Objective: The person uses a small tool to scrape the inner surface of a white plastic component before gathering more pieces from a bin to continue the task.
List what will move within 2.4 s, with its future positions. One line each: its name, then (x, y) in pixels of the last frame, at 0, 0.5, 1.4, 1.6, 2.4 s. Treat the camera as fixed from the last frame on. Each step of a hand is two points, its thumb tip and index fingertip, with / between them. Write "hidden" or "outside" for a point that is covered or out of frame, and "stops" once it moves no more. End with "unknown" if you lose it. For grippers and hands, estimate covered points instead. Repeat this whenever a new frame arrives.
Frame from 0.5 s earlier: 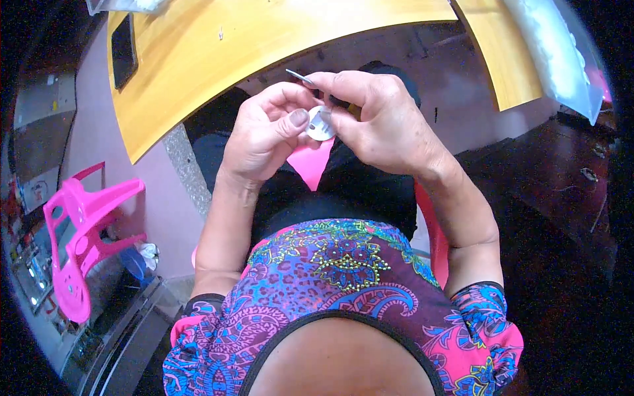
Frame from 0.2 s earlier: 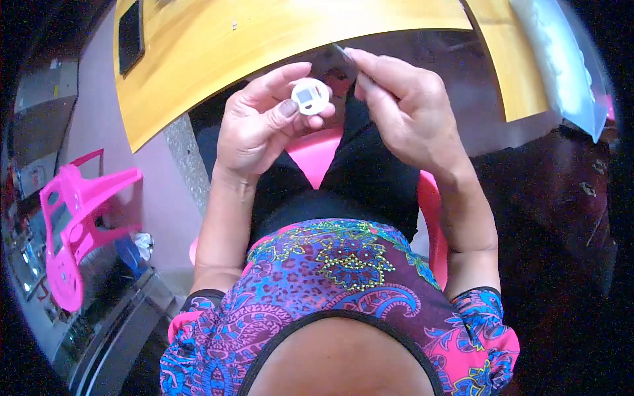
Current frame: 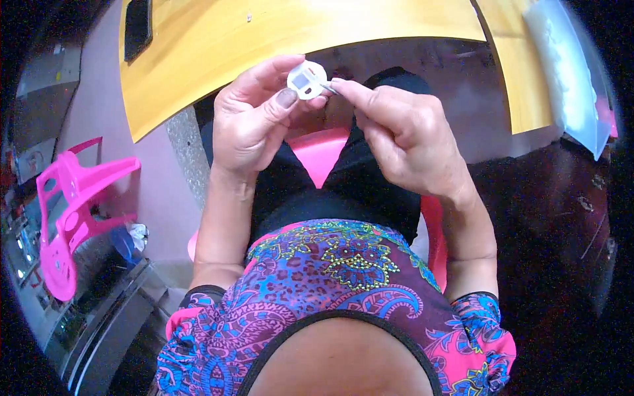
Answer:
small round white plastic component: (307, 80) (308, 81) (313, 81) (319, 84) (327, 100)
left hand: (293, 92)/(302, 56) (296, 94)/(301, 61) (293, 84)/(303, 58) (302, 88)/(311, 63) (320, 107)/(323, 81)
right hand: (370, 116)/(339, 82) (363, 120)/(337, 89) (377, 117)/(344, 82) (377, 118)/(348, 82) (381, 131)/(349, 93)

